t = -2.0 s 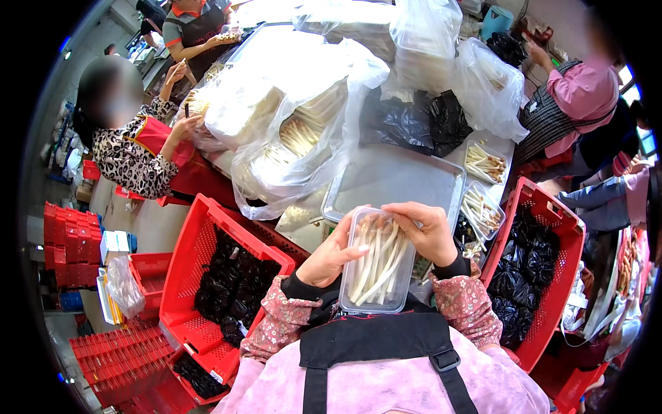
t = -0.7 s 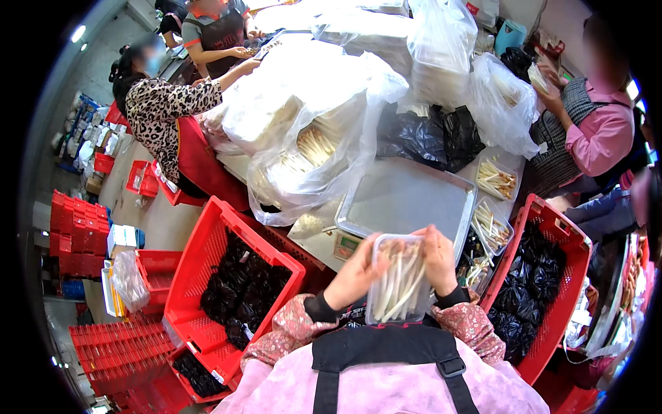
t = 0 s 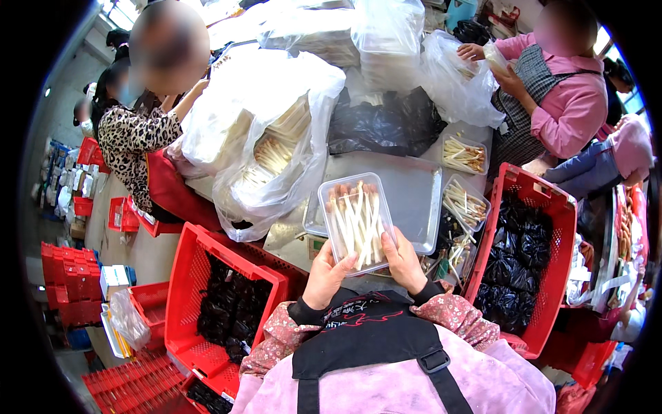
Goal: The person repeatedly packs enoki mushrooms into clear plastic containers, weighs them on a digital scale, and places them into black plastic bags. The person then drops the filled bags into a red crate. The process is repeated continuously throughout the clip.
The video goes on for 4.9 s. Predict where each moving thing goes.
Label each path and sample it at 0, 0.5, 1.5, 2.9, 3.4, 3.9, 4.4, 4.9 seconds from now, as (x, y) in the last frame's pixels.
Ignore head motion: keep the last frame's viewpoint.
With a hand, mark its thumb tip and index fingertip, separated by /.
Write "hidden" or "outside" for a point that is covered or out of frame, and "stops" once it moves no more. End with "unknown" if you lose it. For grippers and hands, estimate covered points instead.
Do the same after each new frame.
clear plastic container of mushrooms: (358, 225) (363, 199) (363, 199) (363, 199) (363, 199) (363, 199) (412, 214) hidden
black plastic bag: (370, 126) (370, 126) (323, 202) (334, 191) (369, 179) (303, 278) (322, 207) (380, 198)
left hand: (355, 256)/(352, 236) (344, 224)/(325, 204) (262, 261)/(261, 241) (332, 249)/(315, 236) (302, 236)/(260, 221) (267, 275)/(271, 268) (290, 199)/(284, 191) (361, 238)/(360, 223)
right hand: (385, 233)/(379, 235) (387, 148)/(393, 131) (395, 116)/(394, 114) (345, 219)/(339, 200) (374, 166)/(374, 158) (392, 198)/(404, 204) (432, 210)/(417, 213) (390, 207)/(384, 213)

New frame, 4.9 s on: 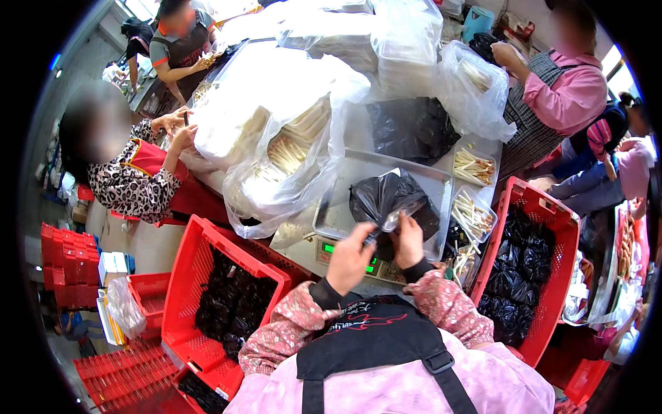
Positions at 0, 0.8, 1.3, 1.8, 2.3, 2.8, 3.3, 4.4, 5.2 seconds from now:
black plastic bag: (391, 203) (378, 186) (384, 211) (367, 210) (381, 212) (380, 220) (379, 216) (381, 213) (310, 271)
left hand: (372, 241)/(372, 226) (306, 174)/(317, 168) (332, 228)/(337, 227) (394, 224)/(393, 229) (389, 218)/(399, 175) (374, 236)/(374, 225) (360, 220)/(360, 219) (399, 223)/(388, 223) (280, 278)/(256, 263)
right hand: (400, 213)/(394, 218) (439, 156)/(430, 158) (441, 208)/(435, 213) (401, 229)/(390, 220) (403, 227)/(409, 210) (417, 210)/(417, 210) (417, 197)/(414, 176) (413, 187)/(419, 166) (322, 267)/(312, 244)

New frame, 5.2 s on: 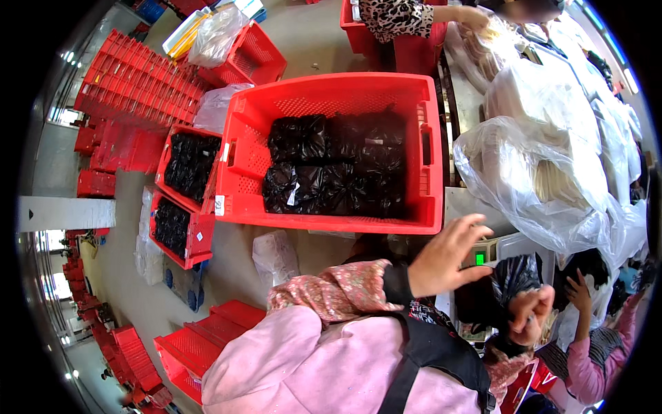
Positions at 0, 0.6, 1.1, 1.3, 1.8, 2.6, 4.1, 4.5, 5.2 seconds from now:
black plastic bag: (504, 290) (355, 182) (368, 173) (374, 170) hidden hidden hidden hidden hidden
clear plastic container of mushrooms: hidden hidden hidden hidden hidden (519, 306) (483, 339) (484, 343) (490, 341)
clear plastic lid: hidden hidden hidden hidden hidden (524, 301) (483, 339) (484, 343) (490, 341)
left hand: (489, 266)/(490, 229) (336, 179)/(337, 169) (368, 187)/(374, 173) (365, 172)/(368, 155) (427, 187)/(434, 177) (508, 316)/(531, 286) (503, 299)/(501, 311) (502, 307)/(500, 316) (513, 311)/(506, 314)
right hand: (531, 315)/(540, 293) (504, 268)/(502, 256) (551, 221)/(545, 215) (578, 182)/(567, 186) (569, 222)/(566, 221) (521, 324)/(532, 306) (527, 303)/(530, 308) (518, 314)/(530, 326) (537, 306)/(532, 317)

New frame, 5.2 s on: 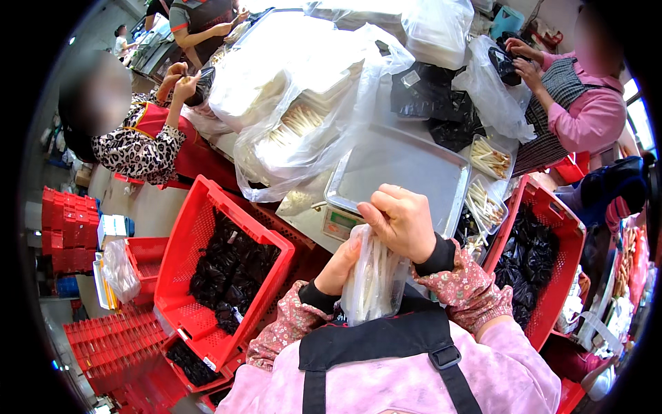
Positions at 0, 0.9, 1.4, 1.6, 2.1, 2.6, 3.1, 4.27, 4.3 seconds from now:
clear plastic container of mushrooms: (373, 274) (378, 283) (378, 281) (376, 275) (340, 235) (336, 231) (349, 230) (357, 222) (357, 221)
clear plastic lid: (373, 274) (378, 283) (378, 281) (377, 274) (428, 289) (465, 322) (482, 338) (466, 276) (458, 270)
knotted black plastic bag: (201, 86) (201, 86) (201, 86) (201, 86) (201, 86) (369, 173) (481, 260) hidden hidden
left hand: (354, 237)/(383, 231) (358, 238)/(389, 233) (354, 237)/(386, 230) (344, 233)/(382, 225) (297, 218)/(341, 197) (305, 215)/(335, 196) (329, 208)/(354, 204) (332, 206)/(350, 198) (333, 205)/(350, 197)
right hand: (359, 207)/(382, 213) (357, 248)/(372, 235) (362, 259)/(376, 241) (360, 251)/(380, 231) (462, 303)/(466, 255) (403, 181)/(408, 180) (511, 284)/(511, 281) (501, 236)/(501, 236) (482, 221)/(483, 222)

